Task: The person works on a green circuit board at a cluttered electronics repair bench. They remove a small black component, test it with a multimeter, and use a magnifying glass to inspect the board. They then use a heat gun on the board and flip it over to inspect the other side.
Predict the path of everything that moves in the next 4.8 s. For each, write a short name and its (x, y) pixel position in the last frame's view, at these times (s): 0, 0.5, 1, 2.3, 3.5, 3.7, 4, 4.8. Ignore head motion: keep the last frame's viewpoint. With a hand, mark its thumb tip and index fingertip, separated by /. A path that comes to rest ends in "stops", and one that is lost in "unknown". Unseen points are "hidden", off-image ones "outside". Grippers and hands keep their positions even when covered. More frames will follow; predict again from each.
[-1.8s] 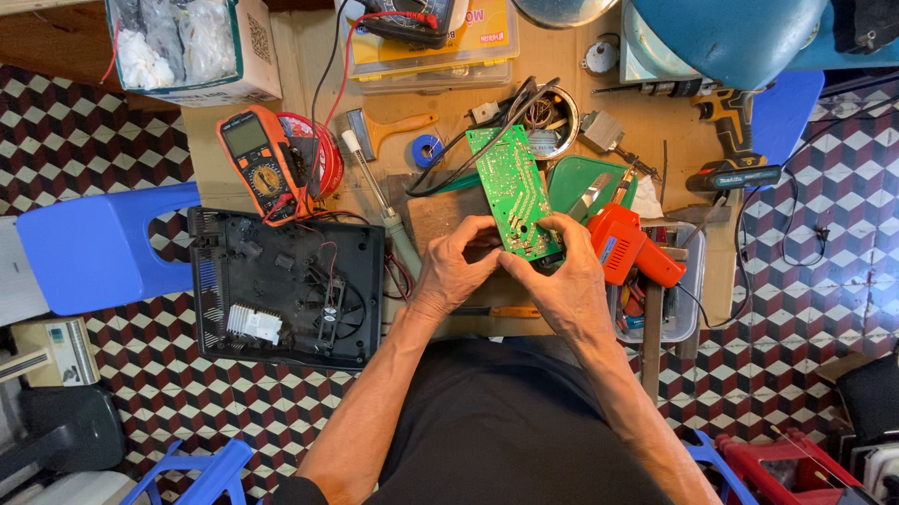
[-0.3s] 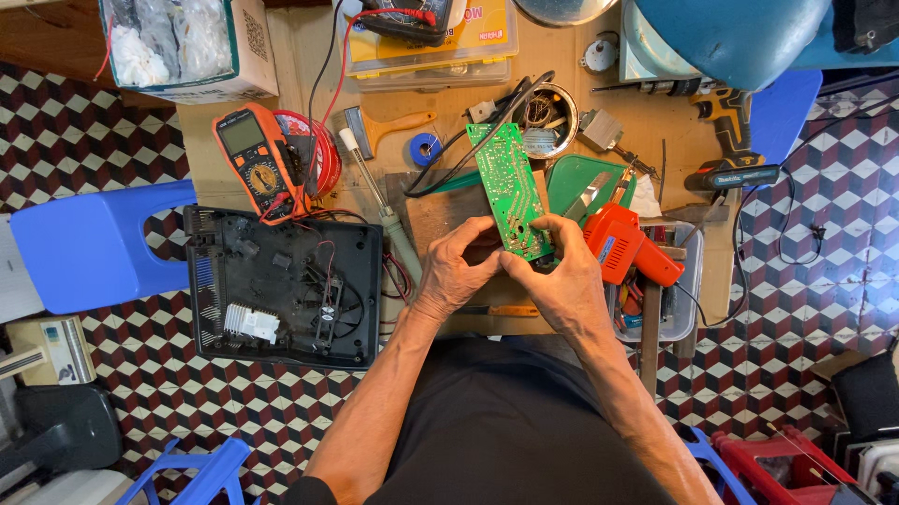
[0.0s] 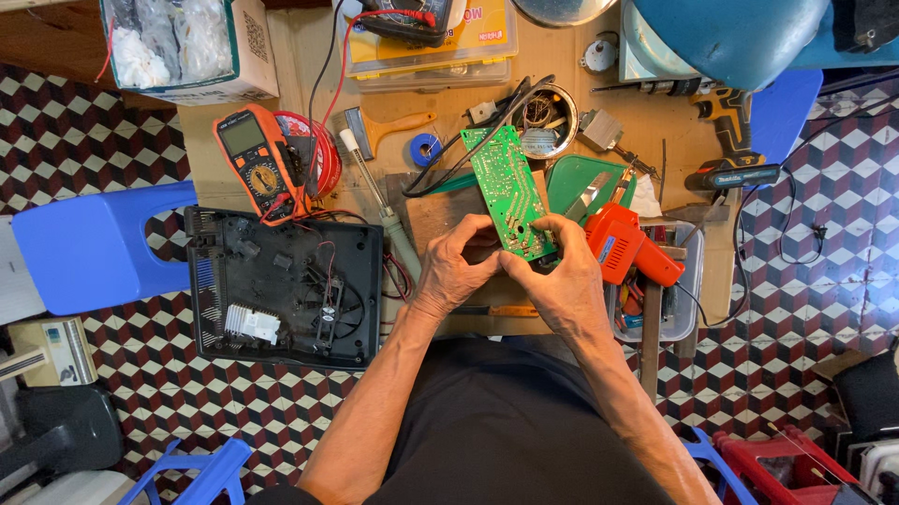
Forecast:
left hand: (507, 252)/(497, 226) (507, 254)/(501, 224) (504, 251)/(498, 222) (499, 247)/(501, 221) (492, 237)/(494, 219) (492, 229)/(489, 219) (495, 231)/(491, 215) (503, 253)/(496, 223)
right hand: (504, 260)/(544, 221) (506, 260)/(542, 222) (505, 258)/(543, 222) (502, 259)/(542, 223) (489, 248)/(541, 208) (483, 238)/(543, 198) (485, 243)/(543, 204) (509, 263)/(546, 225)

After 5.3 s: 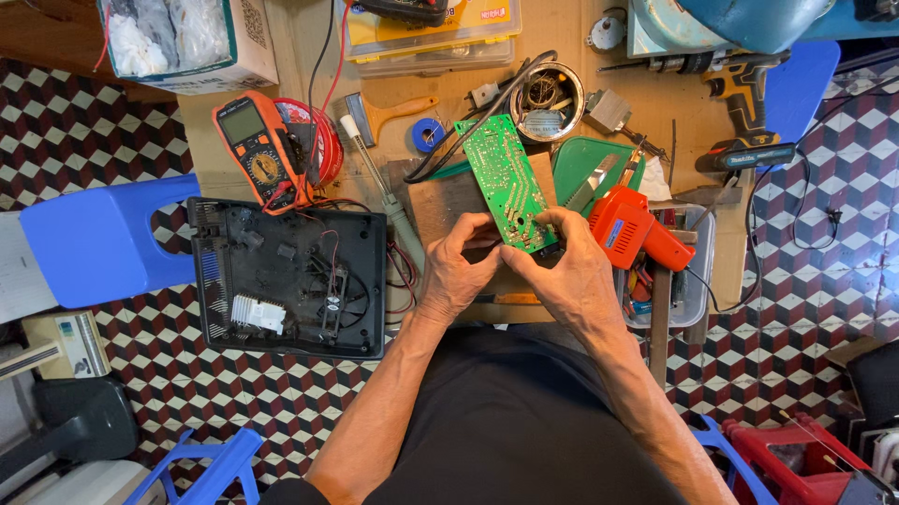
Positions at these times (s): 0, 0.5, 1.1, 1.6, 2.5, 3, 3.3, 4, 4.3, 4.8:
left hand: (503, 247)/(494, 222) (503, 247)/(495, 221) (505, 247)/(494, 221) (504, 247)/(494, 219) (482, 237)/(507, 224) (481, 235)/(501, 224) (486, 233)/(508, 222) (485, 232)/(504, 223) (485, 232)/(503, 219) (495, 233)/(504, 206)

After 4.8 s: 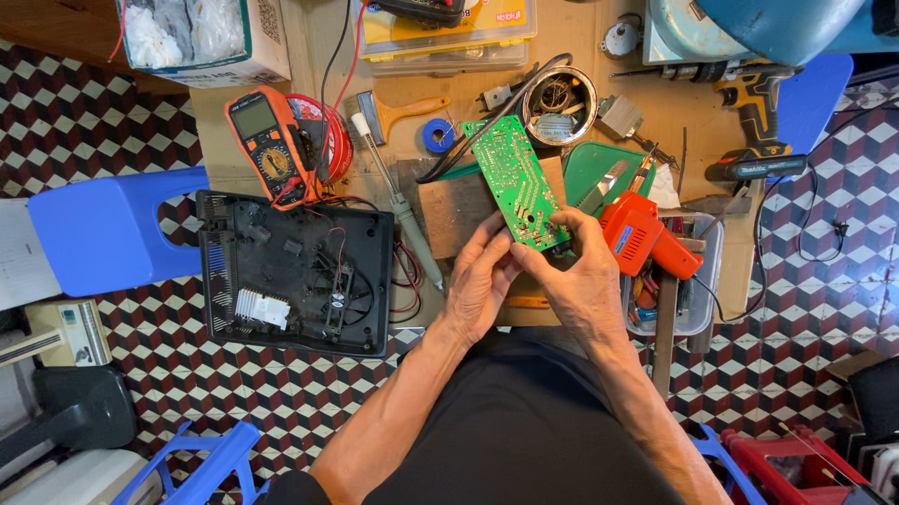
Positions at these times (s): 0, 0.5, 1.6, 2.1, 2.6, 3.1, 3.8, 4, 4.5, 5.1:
small black component: hidden hidden (497, 239) (537, 239) (570, 229) (552, 249) (451, 287) (413, 296) (351, 314) (298, 311)
left hand: (503, 236)/(512, 209) (513, 243)/(510, 209) (492, 264)/(487, 222) (510, 250)/(537, 219) (554, 248)/(558, 220) (555, 269)/(550, 249) (388, 286)/(455, 286) (356, 328)/(407, 299) (317, 335)/(332, 322) (276, 313)/(303, 304)
right hand: (520, 251)/(556, 217) (522, 250)/(553, 220) (510, 269)/(554, 226) (577, 254)/(568, 233) (573, 245)/(589, 222) (553, 256)/(551, 244) (477, 302)/(469, 279) (438, 303)/(433, 286) (369, 293)/(365, 281) (335, 131)/(342, 131)

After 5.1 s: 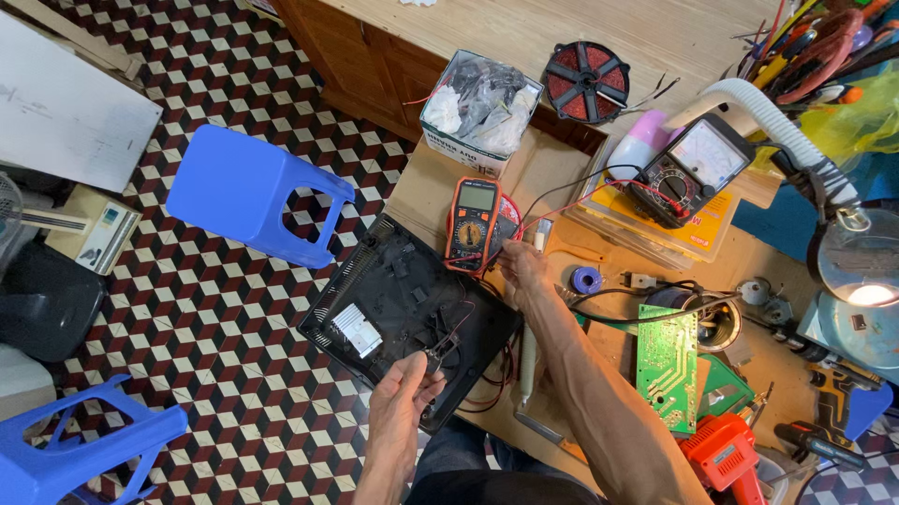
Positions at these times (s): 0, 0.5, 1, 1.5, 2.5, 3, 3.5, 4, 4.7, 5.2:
small black component: (431, 363) (521, 266) hidden hidden hidden hidden hidden hidden hidden hidden
red multimeter probe with lead: hidden (573, 282) (567, 279) (529, 391) outside outside outside (572, 434) (573, 395) (586, 399)
black multimeter probe with lead: hidden (577, 277) (573, 274) (532, 406) outside outside outside (658, 470) (650, 435) (640, 431)
left hand: (419, 355)/(432, 358) (508, 261)/(514, 261) (546, 269)/(553, 286) (458, 218)/(466, 231) (433, 208)/(447, 216) (428, 229)/(430, 236) (445, 258)/(437, 262) (555, 418)/(557, 416) (557, 390)/(558, 395) (573, 379)/(571, 382)
right hand: (506, 240)/(505, 241) (583, 247)/(577, 250) (681, 240)/(637, 226) (544, 439)/(533, 393) outside outside outside (666, 434)/(602, 419) (706, 434)/(652, 390) (606, 412)/(610, 385)

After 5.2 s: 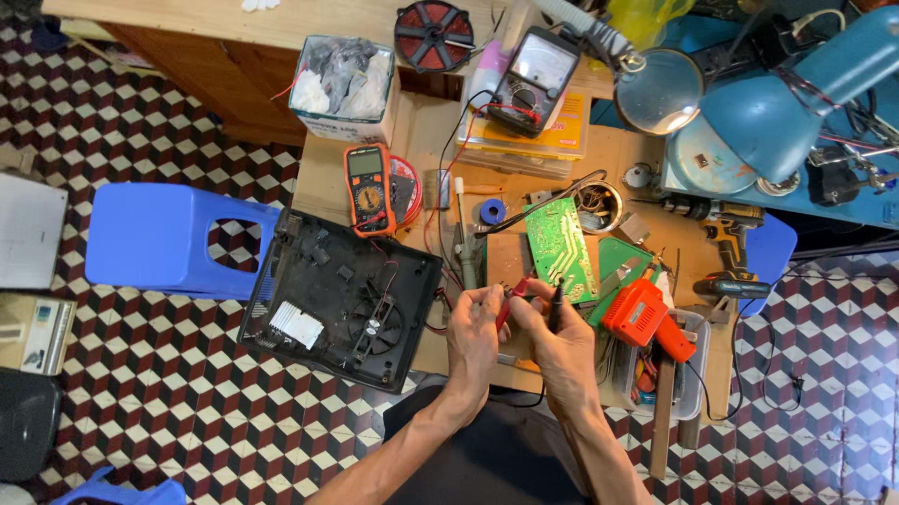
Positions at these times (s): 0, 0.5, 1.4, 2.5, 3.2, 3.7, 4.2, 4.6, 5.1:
small black component: hidden (504, 252) (518, 233) (525, 238) (522, 242) (541, 261) (548, 263) (559, 267) (550, 275)
red multimeter probe with lead: (510, 303) (578, 312) (560, 318) (531, 307) (523, 301) (503, 309) (503, 320) (512, 322) (517, 287)
black multimeter probe with lead: (555, 309) (595, 290) (571, 274) (547, 280) (545, 278) (575, 249) (582, 253) (590, 260) (581, 278)
left hand: (495, 291)/(500, 298) (493, 243)/(497, 241) (508, 239)/(515, 227) (514, 246)/(517, 237) (514, 254)/(511, 245) (528, 268)/(532, 260) (523, 278)/(532, 279) (529, 296)/(533, 296) (538, 272)/(541, 269)
right hand: (521, 302)/(524, 283) (578, 293)/(566, 274) (555, 276)/(547, 260) (532, 280)/(532, 261) (532, 279)/(531, 264) (559, 255)/(554, 252) (564, 257)/(562, 256) (571, 258)/(576, 265) (562, 265)/(564, 272)

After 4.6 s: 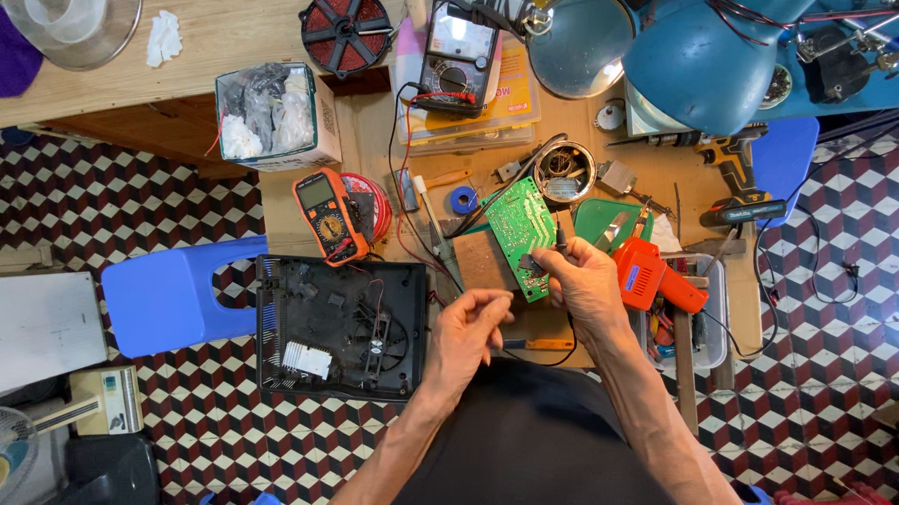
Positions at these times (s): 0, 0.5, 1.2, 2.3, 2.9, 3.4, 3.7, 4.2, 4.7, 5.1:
small black component: (530, 262) (522, 274) (522, 284) (503, 261) (501, 263) (498, 252) (497, 252) (494, 254) (488, 256) (486, 255)
red multimeter probe with lead: (490, 337) (485, 300) (484, 303) (468, 292) (464, 293) (460, 288) (459, 287) (456, 290) (450, 294) (447, 296)
black multimeter probe with lead: (562, 247) (555, 268) (551, 293) (529, 304) stops
left hand: (501, 306)/(509, 300) (503, 281)/(509, 272) (503, 287)/(508, 283) (491, 270)/(491, 267) (487, 272)/(487, 269) (487, 270)/(487, 264) (485, 269)/(485, 266) (483, 271)/(483, 267) (475, 275)/(471, 271) (473, 276)/(470, 271)
right hand: (540, 250)/(548, 255) (532, 260)/(537, 265) (530, 269)/(530, 274) (522, 283)/(515, 259) (520, 283)/(512, 258) (521, 274)/(513, 249) (521, 275)/(510, 249) stops

